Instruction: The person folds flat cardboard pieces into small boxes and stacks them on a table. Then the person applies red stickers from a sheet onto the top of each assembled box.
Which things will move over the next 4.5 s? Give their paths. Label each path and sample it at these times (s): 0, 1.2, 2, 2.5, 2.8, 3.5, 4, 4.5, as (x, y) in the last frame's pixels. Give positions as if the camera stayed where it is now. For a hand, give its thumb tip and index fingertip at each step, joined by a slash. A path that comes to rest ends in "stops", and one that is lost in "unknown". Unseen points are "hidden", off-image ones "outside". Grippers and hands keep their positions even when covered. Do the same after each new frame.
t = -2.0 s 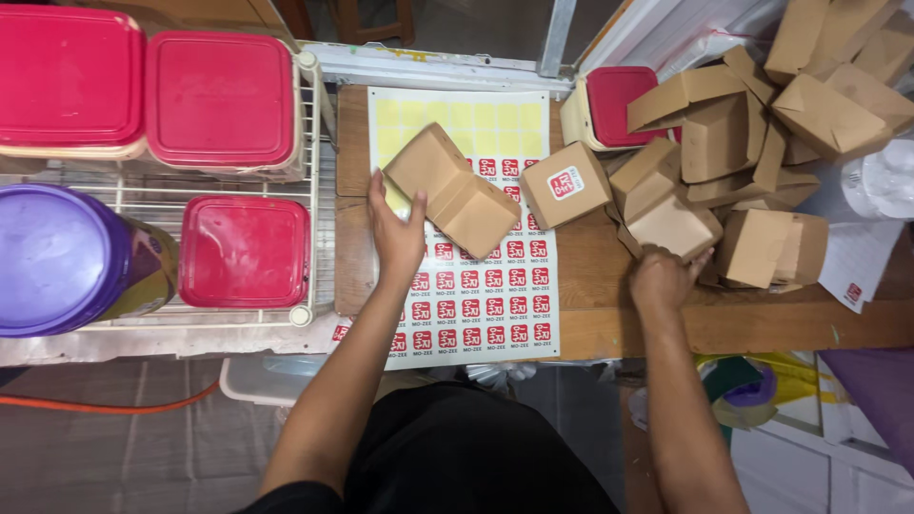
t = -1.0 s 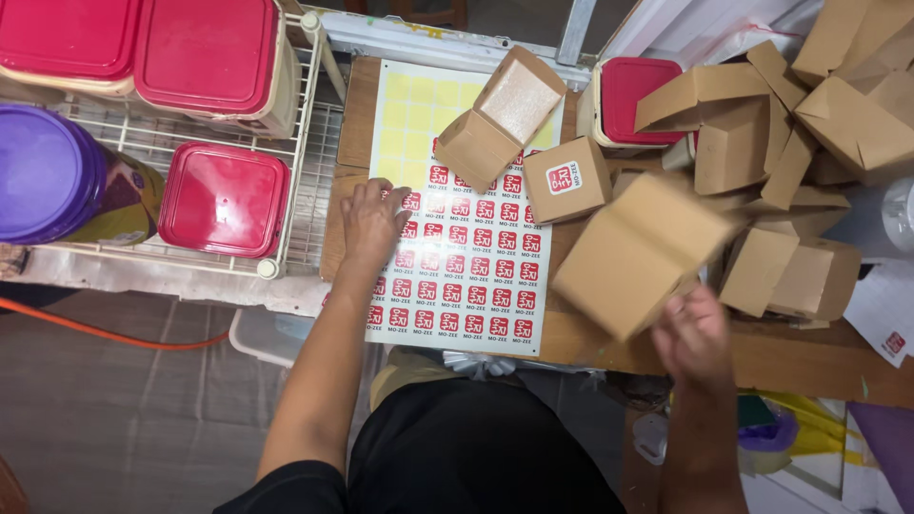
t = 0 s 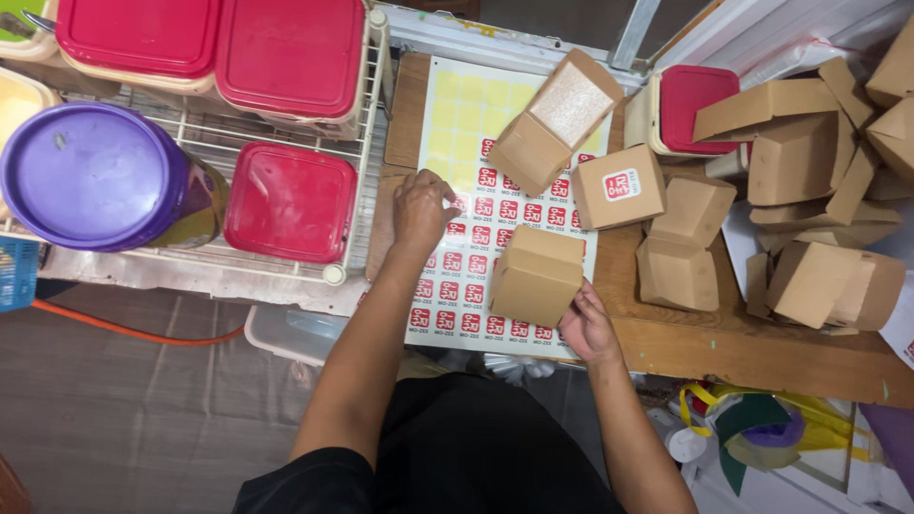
brown cardboard clamshell box: (538, 277) (562, 294) (562, 294) (562, 294) (574, 290) (607, 266) (624, 247) (584, 246)
red and white logo sticker: (454, 207) (456, 217) (423, 186) (535, 254) (528, 270) (554, 279) (588, 281) (600, 277)
left hand: (456, 212)/(451, 197) (445, 208)/(454, 215) (431, 182)/(437, 192) (521, 253)/(515, 249) (514, 265)/(509, 264) (535, 291)/(536, 284) (571, 293)/(569, 285) (583, 279)/(576, 278)
right hand: (578, 293)/(567, 272) (464, 222)/(459, 199) (484, 213)/(487, 210) (552, 247)/(550, 237) (580, 297)/(598, 230) (644, 267)/(642, 234) (649, 273)/(664, 242) (641, 285)/(627, 241)

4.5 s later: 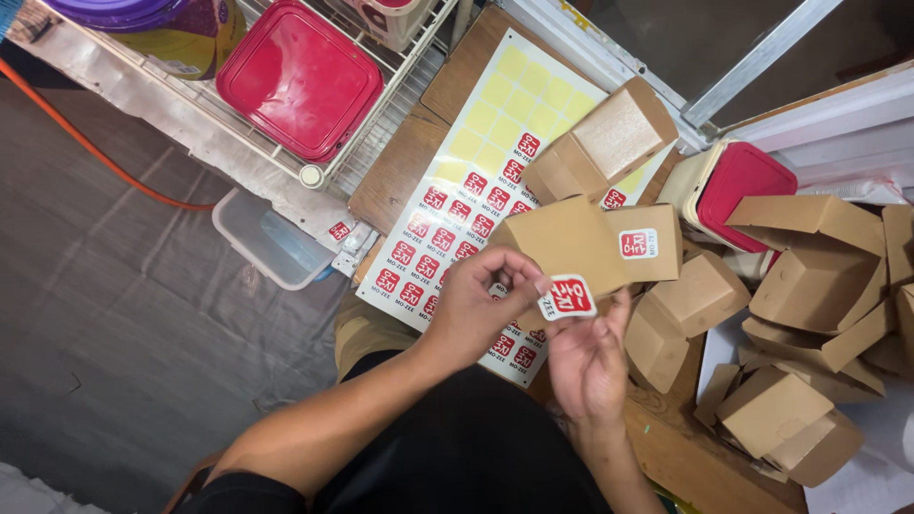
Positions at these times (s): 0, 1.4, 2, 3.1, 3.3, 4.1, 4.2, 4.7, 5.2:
brown cardboard clamshell box: (564, 254) (600, 302) (584, 303) (542, 295) (528, 284) (591, 138) (608, 129) (629, 141) (629, 141)
brown cardboard clamshell box: (683, 317) (683, 317) (683, 317) (683, 317) (683, 317) (683, 317) (683, 317) (681, 410) (652, 358)
red and white logo sticker: (567, 296) (569, 317) (564, 324) (544, 326) (528, 315) hidden hidden hidden hidden
left hand: (548, 287)/(542, 284) (560, 307)/(538, 312) (554, 318)/(528, 324) (531, 334)/(517, 253) (501, 330)/(495, 237) (556, 202)/(593, 151) (590, 190)/(632, 142) (656, 409)/(753, 391) (596, 376)/(616, 333)
right hand: (603, 322)/(613, 278) (582, 340)/(638, 319) (557, 329)/(639, 291) (530, 341)/(622, 272) (518, 320)/(596, 264) (555, 312)/(608, 287) (581, 312)/(637, 290) (662, 430)/(660, 416) (770, 426)/(726, 351)

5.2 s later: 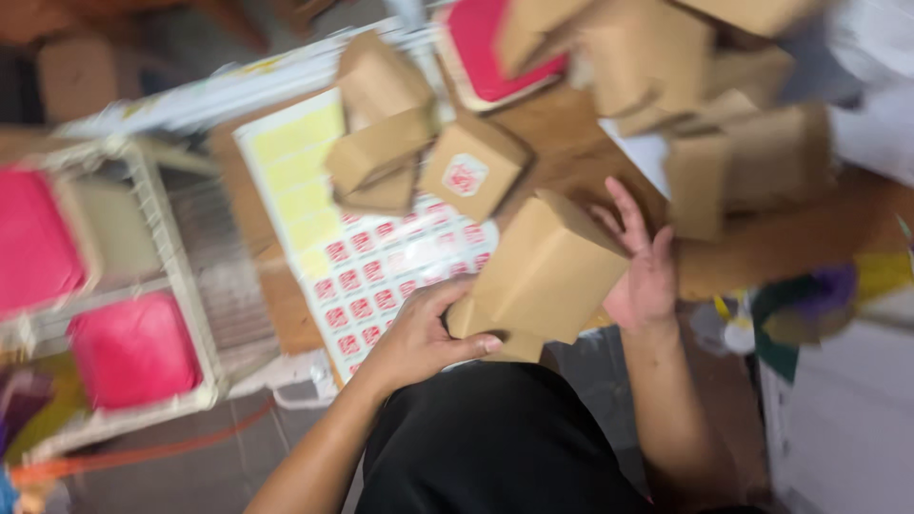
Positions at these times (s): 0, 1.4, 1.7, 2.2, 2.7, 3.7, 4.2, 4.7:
brown cardboard clamshell box: (540, 274) (403, 332) (407, 331) (412, 321) (403, 323) (329, 344) stops
sheet of red stickers: (374, 236) (374, 236) (374, 236) (374, 236) (374, 236) (344, 244) (324, 243) (318, 250)
red and white logo sticker: (302, 307) (302, 307) (302, 307) (302, 307) (302, 307) (302, 307) (276, 291) (279, 290)
left hand: (495, 347)/(490, 290) (326, 266)/(314, 251) (327, 266)/(314, 248) (303, 276)/(282, 265) (321, 303)/(283, 287) (301, 283)/(292, 263) (276, 278)/(253, 256) (278, 281)/(267, 265)
right hand: (672, 235)/(603, 196) (408, 341)/(405, 301) (416, 339)/(410, 296) (431, 323)/(418, 279) (404, 293)/(396, 237) (291, 297)/(271, 291) (275, 293)/(259, 287) (275, 291)/(267, 286)

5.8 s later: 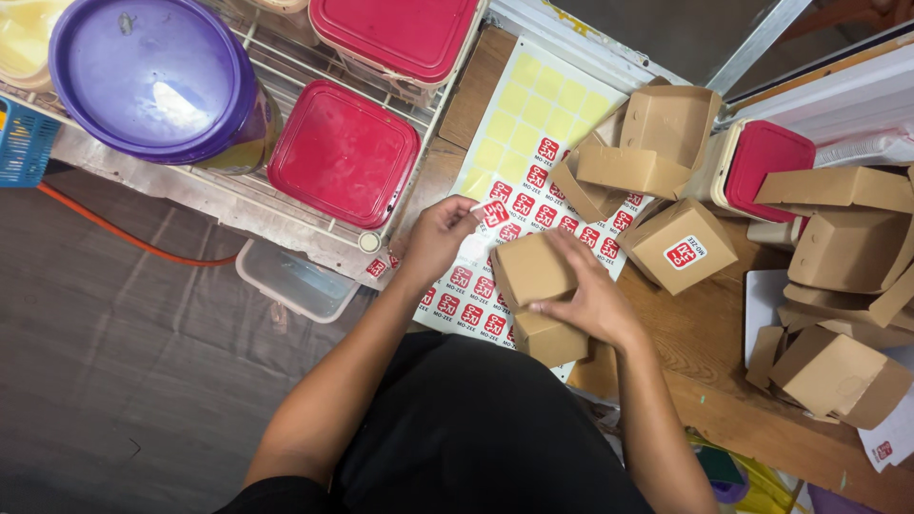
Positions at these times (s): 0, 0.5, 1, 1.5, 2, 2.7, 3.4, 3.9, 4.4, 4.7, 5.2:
brown cardboard clamshell box: (543, 297) (561, 251) (576, 306) (564, 329) (598, 373) (595, 405) (636, 283) (569, 332) (582, 296) (598, 288) (591, 313)
red and white logo sticker: (493, 214) (492, 180) (560, 324) (494, 306) (513, 233) (532, 308) (551, 233) (563, 209) (558, 211) (577, 283) (570, 259)
left hand: (483, 213)/(486, 211) (528, 253)/(475, 187) (517, 378)/(544, 304) (512, 406)/(477, 292) (527, 331)/(491, 226) (523, 349)/(509, 287) (563, 338)/(526, 233) (554, 322)/(535, 195) (519, 231)/(537, 210) (555, 286)/(549, 278) (542, 261)/(549, 260)
right hand: (534, 302)/(562, 226) (563, 292)/(579, 249) (598, 299)/(576, 267) (627, 319)/(558, 281) (585, 391)/(630, 303) (622, 313)/(569, 311) (692, 279)/(625, 252) (657, 354)/(549, 273) (630, 325)/(572, 253) (612, 340)/(585, 242) (534, 362)/(603, 252)

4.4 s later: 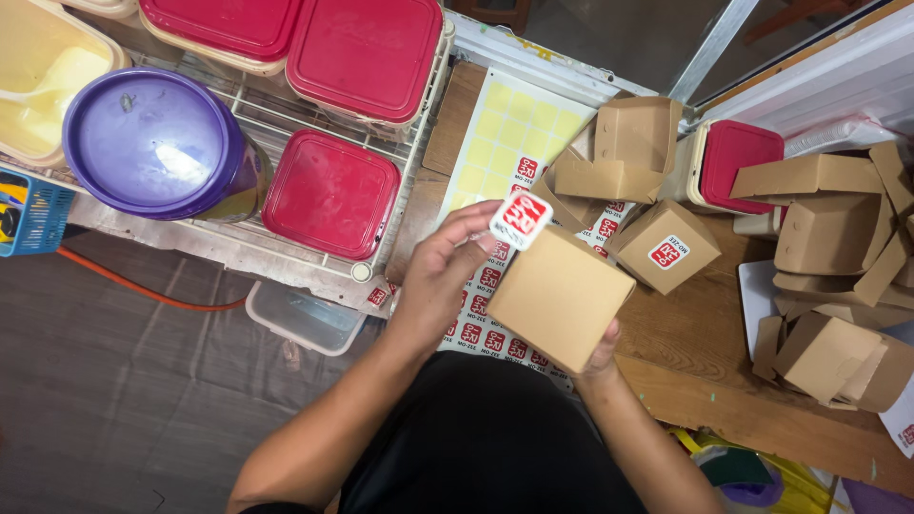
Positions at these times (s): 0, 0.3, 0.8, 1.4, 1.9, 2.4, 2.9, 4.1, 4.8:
brown cardboard clamshell box: (561, 297) (573, 288) (567, 311) (581, 318) (600, 273) (589, 290) (596, 305) (604, 367) (671, 321)
brown cardboard clamshell box: (840, 360) (840, 360) (840, 360) (840, 360) (840, 360) (840, 360) (840, 360) (840, 360) (860, 368)
red and white logo sticker: (521, 218) (547, 285) (538, 262) (607, 309) (555, 300) (566, 288) (563, 301) (609, 358) (696, 313)
left hand: (492, 240)/(509, 219) (532, 290)/(527, 282) (515, 266)/(524, 265) (570, 359)/(584, 280) (556, 294)/(536, 289) (573, 285)/(544, 277) (583, 310)/(532, 291) (616, 408)/(684, 338) (688, 359)/(715, 315)
right hand: (613, 320)/(556, 257) (596, 336)/(565, 245) (522, 365)/(579, 253) (649, 309)/(551, 267) (602, 336)/(656, 231) (598, 362)/(656, 256) (655, 276)/(607, 245) (660, 372)/(625, 348) (874, 396)/(911, 385)

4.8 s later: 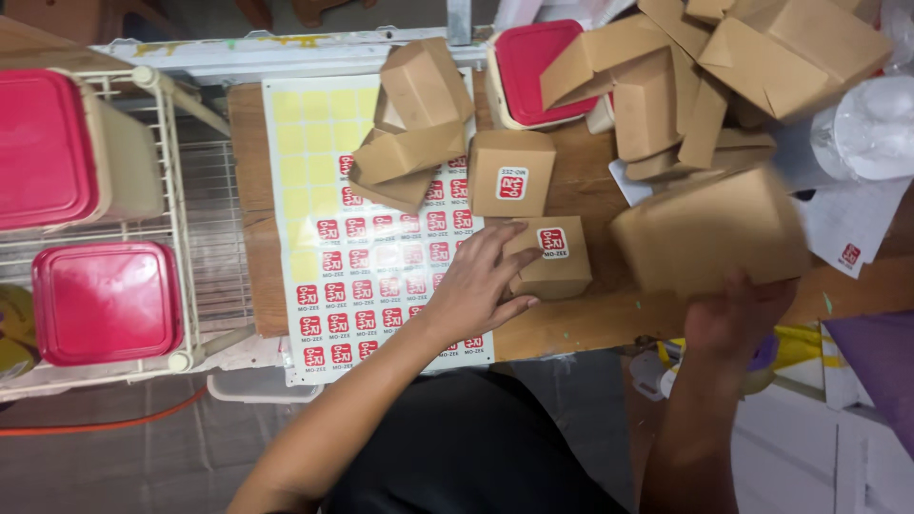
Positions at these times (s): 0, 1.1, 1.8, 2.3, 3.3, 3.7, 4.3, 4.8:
brown cardboard clamshell box: (710, 236) (434, 324) (432, 317) (427, 325) (422, 300) (395, 287) (383, 290) (389, 285)
red and white logo sticker: (328, 231) (328, 231) (328, 231) (328, 231) (323, 268) (371, 303) stops
left hand: (534, 304)/(537, 250) (352, 298)/(350, 260) (320, 249)/(307, 228) (318, 246)/(310, 231) (299, 267)/(291, 248) (341, 305)/(333, 275) (343, 305)/(330, 273) (348, 306)/(321, 269)
right hand: (719, 265)/(756, 234) (448, 303)/(428, 295) (452, 300)/(435, 295) (445, 300)/(430, 293) (439, 281)/(422, 263) (404, 290)/(399, 247) (397, 299)/(398, 248) (399, 302)/(403, 251)

